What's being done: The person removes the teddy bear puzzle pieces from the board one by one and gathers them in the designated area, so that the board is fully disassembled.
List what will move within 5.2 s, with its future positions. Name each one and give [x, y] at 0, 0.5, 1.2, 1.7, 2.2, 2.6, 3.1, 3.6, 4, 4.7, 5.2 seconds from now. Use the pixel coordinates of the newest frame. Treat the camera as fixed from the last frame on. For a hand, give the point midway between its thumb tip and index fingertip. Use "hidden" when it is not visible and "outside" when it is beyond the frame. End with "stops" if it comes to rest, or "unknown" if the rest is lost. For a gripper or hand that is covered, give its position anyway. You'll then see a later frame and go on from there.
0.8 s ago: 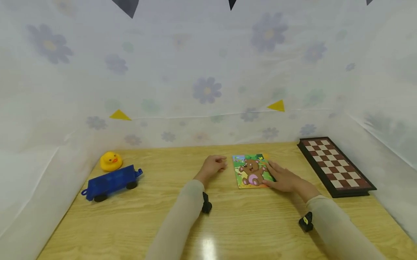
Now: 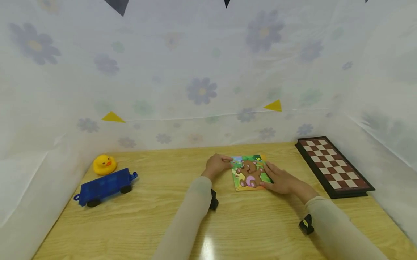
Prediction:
blue and green corner puzzle piece: [237, 161] [237, 162] [237, 162] [238, 161] [240, 161] [240, 161] [236, 157] [221, 155] [219, 156] stops
left hand: [235, 162] [237, 165] [237, 165] [237, 162] [239, 159] [239, 160] [234, 155] [219, 153] stops

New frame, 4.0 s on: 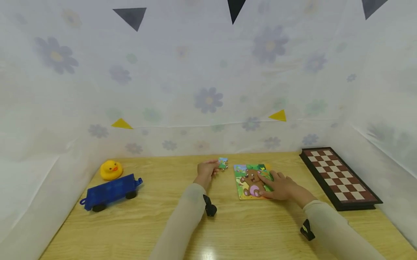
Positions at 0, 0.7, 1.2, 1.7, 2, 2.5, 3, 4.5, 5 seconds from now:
left hand: [222, 162] [219, 163] [220, 162] [232, 164] [243, 166] [247, 170] [249, 170] [250, 168] [251, 167]

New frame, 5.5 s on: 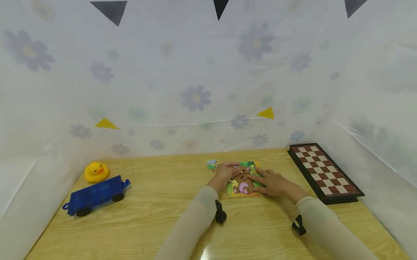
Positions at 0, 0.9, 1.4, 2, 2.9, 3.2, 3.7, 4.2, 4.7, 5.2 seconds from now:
brown and green bear-head puzzle piece: [244, 168] [244, 168] [244, 167] [245, 167] [211, 163] [201, 162] [195, 165] stops
left hand: [242, 167] [242, 166] [241, 166] [241, 166] [207, 161] [197, 161] [192, 163] [193, 163] [193, 162] [204, 160]

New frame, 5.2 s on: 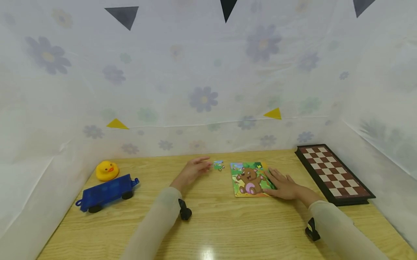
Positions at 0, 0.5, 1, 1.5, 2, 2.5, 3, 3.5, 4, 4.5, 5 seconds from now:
left hand: [211, 160] [234, 165] [249, 167] [256, 167] [258, 167] [259, 167] [257, 166] [257, 164] [262, 168] [261, 168] [258, 166]

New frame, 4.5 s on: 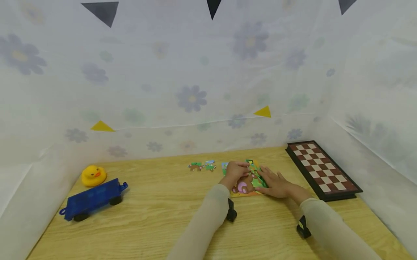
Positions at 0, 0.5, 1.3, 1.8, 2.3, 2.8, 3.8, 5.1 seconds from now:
green and yellow corner puzzle piece: [252, 165] [250, 163] [210, 160] [179, 163] [179, 167] [181, 169] hidden [181, 169]
left hand: [252, 167] [250, 165] [209, 161] [178, 164] [178, 168] [178, 168] [191, 160] [232, 175]

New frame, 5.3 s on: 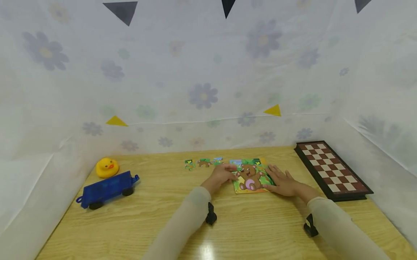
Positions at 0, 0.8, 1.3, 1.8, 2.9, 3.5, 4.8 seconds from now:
left hand: [240, 173] [241, 174] [241, 175] [240, 172] [241, 171] [241, 171] [234, 164]
right hand: [266, 177] [265, 176] [262, 179] [261, 179] [259, 179] [255, 181] [252, 178]

